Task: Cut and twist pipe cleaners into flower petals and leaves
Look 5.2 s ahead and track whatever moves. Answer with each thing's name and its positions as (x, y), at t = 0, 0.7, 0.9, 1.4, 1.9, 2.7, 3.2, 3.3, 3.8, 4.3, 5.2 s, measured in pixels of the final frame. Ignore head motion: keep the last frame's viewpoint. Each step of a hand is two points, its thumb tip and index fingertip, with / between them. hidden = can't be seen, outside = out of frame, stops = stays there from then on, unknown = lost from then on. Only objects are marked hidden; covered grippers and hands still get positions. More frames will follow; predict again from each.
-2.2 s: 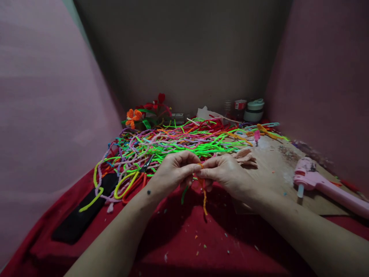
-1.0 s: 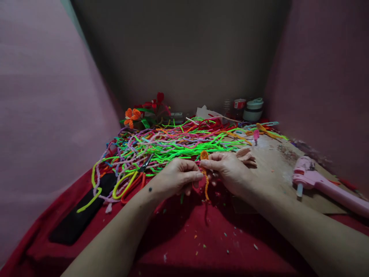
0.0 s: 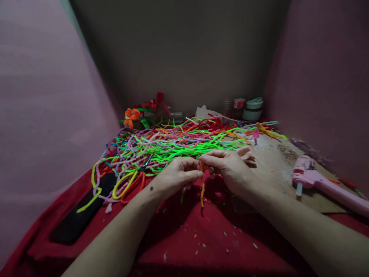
orange pipe cleaner petal: (202, 174) (200, 172) (200, 173) (200, 170) (199, 169) (197, 163) (198, 165) (198, 166) (200, 172) (201, 174) (202, 177)
left hand: (204, 175)/(199, 178) (204, 174)/(196, 182) (203, 175)/(199, 182) (202, 171)/(199, 176) (200, 165)/(198, 167) (202, 160)/(198, 166) (200, 164)/(198, 168) (200, 162)/(198, 167) (196, 163)/(198, 162) (196, 163)/(195, 167) (196, 167)/(196, 170)
right hand: (201, 158)/(202, 163) (201, 158)/(202, 160) (200, 163)/(201, 161) (202, 158)/(200, 153) (195, 166)/(202, 175) (201, 167)/(199, 175) (202, 167)/(202, 175) (201, 170)/(199, 176) (195, 175)/(197, 181) (193, 175)/(198, 182) (193, 177)/(197, 182)

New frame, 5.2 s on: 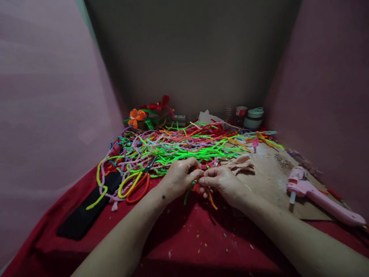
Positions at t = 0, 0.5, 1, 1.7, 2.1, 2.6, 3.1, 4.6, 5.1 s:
orange pipe cleaner petal: (206, 182) (206, 182) (206, 176) (214, 164) (215, 159) (209, 161) (207, 162) (209, 167) (216, 157)
left hand: (201, 172)/(201, 174) (204, 170)/(201, 173) (201, 163)/(200, 168) (194, 157)/(192, 166) (219, 176)/(216, 179) (207, 164)/(204, 167) (207, 166)/(203, 168) (202, 171)/(204, 172) (205, 179)/(216, 165)
right hand: (198, 181)/(201, 186) (199, 181)/(201, 184) (201, 175)/(205, 179) (209, 160)/(216, 168) (211, 160)/(213, 165) (208, 165)/(207, 166) (207, 167)/(207, 167) (208, 170)/(207, 169) (215, 159)/(217, 157)

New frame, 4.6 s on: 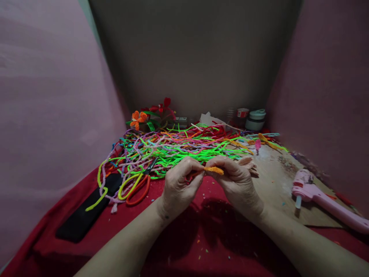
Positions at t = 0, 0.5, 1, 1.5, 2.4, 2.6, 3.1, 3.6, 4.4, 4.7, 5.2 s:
orange pipe cleaner petal: (210, 169) (217, 158) (219, 172) (222, 174) (224, 180) (223, 180) (221, 181) (218, 180) (216, 179) (214, 182) (212, 180)
scissors with red and yellow handles: (140, 182) (140, 182) (141, 181) (133, 189) (190, 198) (191, 198) (190, 200) (189, 204) (190, 199) (189, 199) (163, 182)
left hand: (203, 173)/(205, 174) (206, 181)/(217, 167) (145, 179)/(142, 176) (129, 192)/(129, 177) (174, 203)/(187, 186) (175, 204)/(188, 188) (175, 210)/(188, 195) (177, 212)/(187, 201) (181, 208)/(188, 198) (180, 204)/(186, 194) (155, 188)/(161, 177)
right hand: (209, 172)/(208, 170) (216, 160)/(218, 158) (217, 168)/(218, 167) (223, 171)/(222, 173) (223, 173)/(221, 174) (225, 176)/(220, 174) (221, 175)/(218, 175) (219, 176)/(216, 173) (219, 175)/(214, 169) (213, 179)/(214, 172) (212, 177)/(210, 175)

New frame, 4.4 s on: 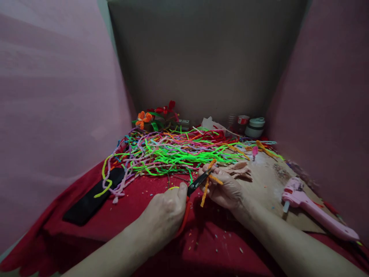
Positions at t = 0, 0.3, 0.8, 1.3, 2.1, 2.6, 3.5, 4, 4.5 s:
orange pipe cleaner petal: (209, 178) (208, 180) (206, 179) (203, 171) (202, 171) (203, 172) (199, 174) stops
scissors with red and yellow handles: (185, 195) (184, 195) (162, 178) (141, 177) stops
left hand: (176, 203)/(184, 195) (176, 199)/(182, 191) (155, 183)/(161, 174) (194, 180)/(193, 178) (200, 178)/(198, 179) (202, 176)/(200, 180) (198, 179)/(195, 184) (198, 177)/(198, 182) (197, 176)/(198, 183)
right hand: (212, 174)/(209, 169) (207, 178)/(208, 172) (206, 176)/(204, 174) (202, 171)/(205, 167) (205, 166)/(203, 167) (204, 166)/(206, 170) (199, 177)/(199, 178) (199, 176)/(201, 176) (201, 171)/(199, 168)

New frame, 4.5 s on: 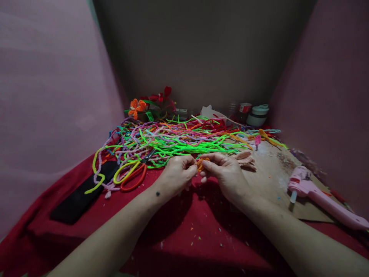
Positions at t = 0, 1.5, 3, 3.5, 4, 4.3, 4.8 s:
orange pipe cleaner petal: (200, 164) (202, 157) (203, 160) (203, 159) stops
left hand: (197, 168)/(199, 174) (203, 164)/(199, 164) (204, 164)/(199, 167) (203, 162)/(199, 165) (201, 160)/(199, 163) (200, 161)/(198, 163) (204, 161)/(200, 165)
right hand: (202, 161)/(200, 158) (203, 160)/(205, 167) (210, 153)/(213, 167) (203, 162)/(204, 166) (204, 163)/(201, 160) (204, 160)/(203, 160) (204, 161)/(205, 162)

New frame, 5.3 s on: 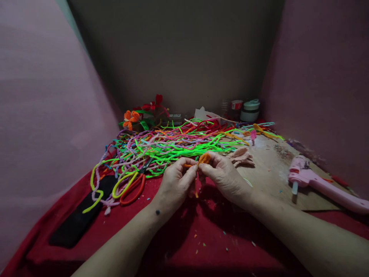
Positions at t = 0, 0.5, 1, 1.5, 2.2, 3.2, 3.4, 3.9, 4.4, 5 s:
left hand: (200, 166)/(198, 169) (198, 168)/(196, 172) (200, 166)/(198, 171) (200, 167)/(198, 166) (196, 171)/(203, 170) (196, 169)/(198, 168) (198, 166)/(200, 176) (199, 173)/(194, 183) (201, 171)/(201, 178) (203, 173)/(200, 180)
right hand: (200, 167)/(201, 168) (201, 157)/(205, 169) (204, 154)/(209, 168) (199, 162)/(202, 168) (200, 166)/(202, 171) (201, 166)/(205, 172) (202, 164)/(203, 169) (200, 157)/(200, 168) (201, 155)/(200, 158) (202, 155)/(202, 157)

